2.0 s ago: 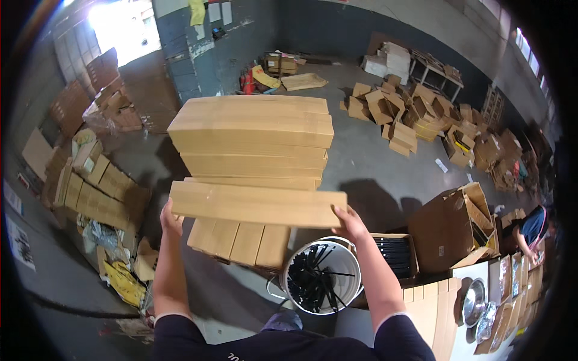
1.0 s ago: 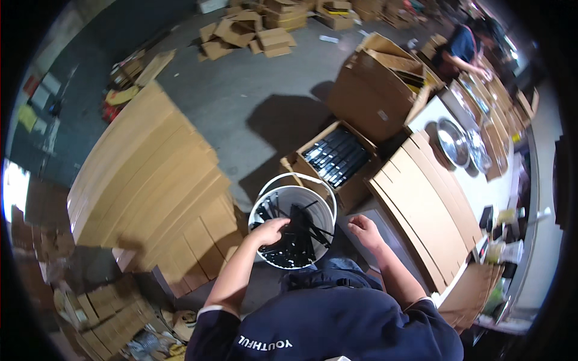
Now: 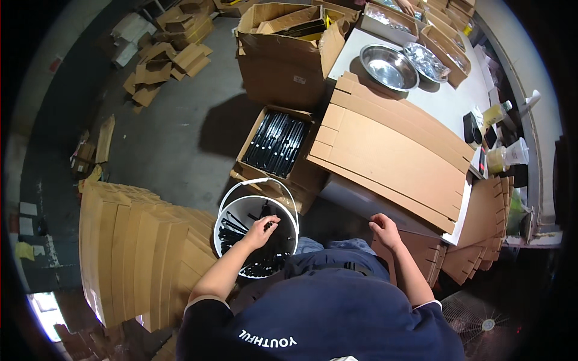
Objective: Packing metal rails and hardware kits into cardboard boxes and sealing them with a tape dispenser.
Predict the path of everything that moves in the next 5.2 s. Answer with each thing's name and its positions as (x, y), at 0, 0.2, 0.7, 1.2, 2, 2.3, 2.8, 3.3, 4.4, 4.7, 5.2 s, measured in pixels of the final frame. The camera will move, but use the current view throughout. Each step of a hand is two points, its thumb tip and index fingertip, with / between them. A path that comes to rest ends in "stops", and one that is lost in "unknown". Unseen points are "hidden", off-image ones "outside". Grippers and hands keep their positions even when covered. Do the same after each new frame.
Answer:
bundle of black metal rods: (267, 226) (269, 221) (260, 228) (255, 223) (391, 127) (392, 134) (390, 149) (389, 153) (402, 131) (414, 130) (414, 130)
flat black metal rails: hidden hidden hidden hidden hidden hidden (274, 146) (277, 135) (397, 126) (404, 122) (404, 122)
steel bowl: (389, 69) (389, 69) (389, 69) (389, 69) (389, 69) (389, 69) (389, 69) (389, 69) (389, 69) (389, 69) (380, 41)
steel bowl: (425, 62) (425, 62) (425, 62) (425, 62) (425, 62) (425, 62) (425, 62) (425, 62) (425, 62) (425, 62) (430, 76)
bag of wooden dowels: hidden hidden hidden hidden hidden hidden hidden hidden (445, 74) (445, 74) (449, 87)
left hand: (277, 226)/(278, 221) (276, 220)/(278, 215) (247, 219)/(243, 224) (235, 216)/(237, 215) (353, 108)/(348, 106) (330, 125)/(317, 124) (283, 152)/(273, 146) (282, 141)/(276, 136) (366, 124)/(361, 106) (383, 102)/(386, 89) (387, 73)/(385, 58)
right hand: (371, 224)/(372, 219) (370, 212)/(371, 207) (394, 190)/(391, 188) (397, 184)/(395, 182) (401, 150)/(397, 140) (395, 151)/(400, 137) (412, 165)/(428, 150) (419, 168)/(439, 160) (421, 161)/(436, 154) (422, 101)/(429, 91) (417, 106)/(426, 96)

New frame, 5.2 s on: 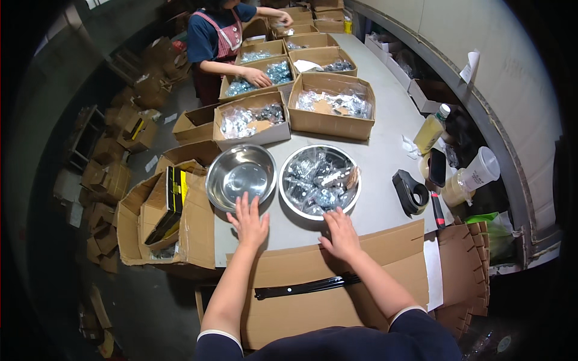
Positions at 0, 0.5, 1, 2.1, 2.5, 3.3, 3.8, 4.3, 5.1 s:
steel bowl: (320, 181) (326, 210) stops
small clear hardware bag: hidden (308, 222) (306, 220) (283, 307) (270, 306) hidden hidden hidden (277, 306)
clear bag of metal brackets: hidden (339, 213) (344, 208) (320, 298) (305, 304) (315, 301) stops
clear bag of black casters: hidden hidden hidden hidden hidden (327, 215) (327, 213) (330, 207) (387, 288)
black bent metal hooks: hidden hidden hidden hidden hidden hidden (341, 201) (332, 175) (409, 258)
bag of wooden dowels: (351, 178) hidden hidden (353, 214) stops
left hand: (269, 216)/(258, 199) (329, 245)/(321, 217) (317, 231)/(314, 218) (285, 312)/(281, 296) (300, 318)/(298, 300) (324, 236)/(317, 218) (320, 234)/(316, 212) (313, 211)/(313, 206) (364, 295)/(367, 291)
right hand: (321, 237)/(326, 215) (349, 220)/(347, 211) (354, 209)/(354, 207) (332, 297)/(330, 291) (314, 293)/(309, 290) (335, 216)/(332, 208) (328, 228)/(334, 215) (341, 202)/(345, 193) (402, 278)/(400, 274)

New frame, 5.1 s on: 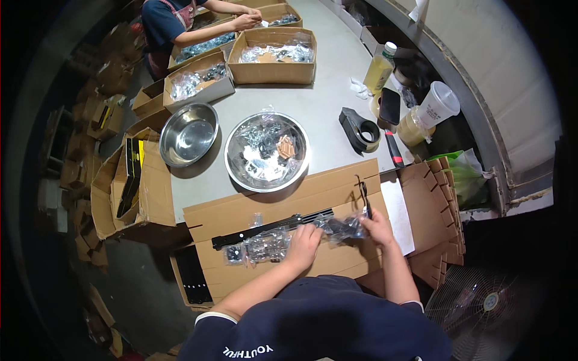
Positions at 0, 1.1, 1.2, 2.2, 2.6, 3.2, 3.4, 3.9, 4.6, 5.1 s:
steel bowl: (266, 152) (266, 152) (266, 152) (266, 152) (266, 152) (266, 152) (266, 152) (266, 152) (264, 163) (271, 210)
clear bag of black casters: (340, 228) (324, 225) (323, 225) (325, 224) (321, 224) (316, 225) (315, 223) (312, 226) (316, 231) (316, 231)
clear bag of black parts: hidden (257, 154) (256, 154) (361, 212) (354, 218) (340, 222) (340, 221) (345, 221) stops
black bent metal hooks: (364, 197) (359, 212) (359, 213) (385, 199) (364, 200) (342, 209) (346, 208) (350, 212) hidden hidden
bag of wooden dowels: (285, 146) (285, 146) (285, 146) (285, 146) (285, 146) (285, 146) (285, 146) (285, 146) (281, 164) (297, 213)
clear bags of screws: (262, 140) (262, 140) (262, 140) (262, 140) (262, 140) (262, 140) (262, 140) (262, 140) (250, 181) (253, 266)
left hand: (318, 237)/(320, 233) (273, 157)/(268, 153) (267, 154)/(263, 155) (349, 196)/(344, 195) (356, 225)/(346, 199) (330, 236)/(321, 214) (334, 237)/(326, 215) (333, 248)/(328, 228) (280, 284)/(279, 274) (279, 278)/(277, 275)
right hand: (359, 219)/(357, 215) (345, 236)/(354, 228) (345, 235)/(354, 227) (371, 213)/(374, 210) (357, 219)/(363, 213) (345, 223)/(346, 211) (349, 226)/(346, 217) (323, 179)/(324, 169) (304, 169)/(299, 171) (323, 210)/(311, 188)

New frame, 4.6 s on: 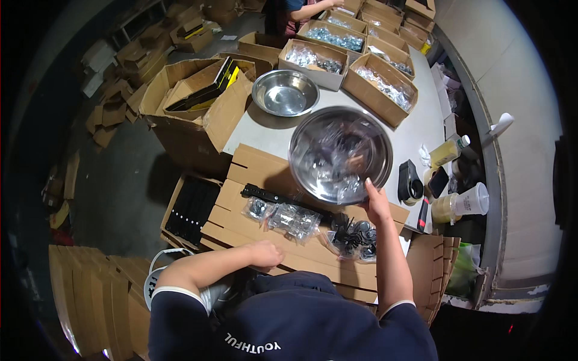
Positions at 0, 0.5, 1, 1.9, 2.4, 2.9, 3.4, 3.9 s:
steel bowl: (340, 155) (323, 193) (368, 155) (370, 149) stops
long fold-up cardboard box: (298, 227) (301, 227) (299, 228) (307, 229) (310, 223) (311, 223) (310, 228) (313, 223)
bag of wooden dowels: (353, 164) (337, 209) (321, 250) (321, 250) (330, 227) hidden hidden hidden
clear bags of screws: (331, 158) (299, 220) (287, 205) (287, 205) (286, 198) hidden hidden hidden
left hand: (273, 262)/(278, 253) (279, 255)/(279, 252) (282, 262)/(292, 244) (299, 253)/(314, 237) (303, 233)/(297, 227) (287, 233)/(294, 207) (289, 227)/(297, 212) (302, 214)/(308, 208)
right hand: (367, 179)/(359, 179) (360, 219)/(365, 196) (384, 182)/(392, 174) (336, 243)/(351, 218) (336, 251)/(351, 215) (337, 257)/(342, 226) (333, 257)/(337, 226) (329, 250)/(332, 232)

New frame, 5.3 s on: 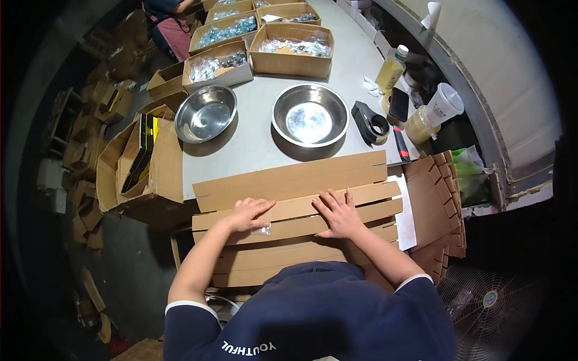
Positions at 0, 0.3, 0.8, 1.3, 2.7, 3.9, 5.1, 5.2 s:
long fold-up cardboard box: (298, 217) (298, 218) (300, 217) (301, 216) (297, 216) (277, 218) (272, 212) (271, 213)
black tape dispenser: (370, 123) (370, 123) (370, 123) (372, 122) (373, 259) (275, 260) (321, 211) (321, 211)
left hand: (269, 225)/(275, 203) (267, 225)/(275, 201) (304, 238)/(309, 214) (341, 231)/(348, 209) (363, 221)/(364, 196) (253, 241)/(251, 221) (226, 230)/(204, 242) (228, 224)/(206, 236)
right hand: (319, 235)/(314, 202) (321, 235)/(316, 202) (321, 233)/(315, 199) (366, 138)/(368, 135) (382, 252)/(380, 244) (264, 254)/(271, 248) (258, 158)/(258, 147) (238, 187)/(232, 178)

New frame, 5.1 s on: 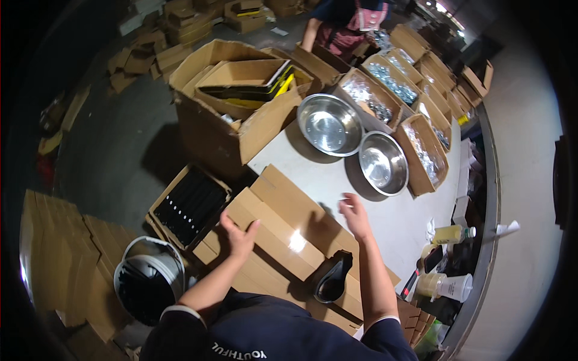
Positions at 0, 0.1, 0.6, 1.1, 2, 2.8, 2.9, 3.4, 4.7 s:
black tape dispenser: (333, 278) (333, 278) (333, 278) (333, 278) (340, 273) (339, 269) (338, 269) (315, 235) (288, 242)
left hand: (256, 222)/(227, 209) (262, 220)/(234, 208) (265, 220)/(241, 209) (263, 218)/(254, 223) (265, 215)/(251, 205) (264, 217)/(246, 209) (264, 217)/(245, 210) (264, 213)/(260, 211) (263, 214)/(257, 203)
right hand: (340, 206)/(344, 196) (307, 209)/(306, 195) (255, 205)/(260, 198) (310, 252)/(319, 235) (309, 281)/(324, 279) (309, 283)/(322, 266) (308, 283)/(322, 265) (293, 267)/(319, 251) (297, 260)/(290, 231)

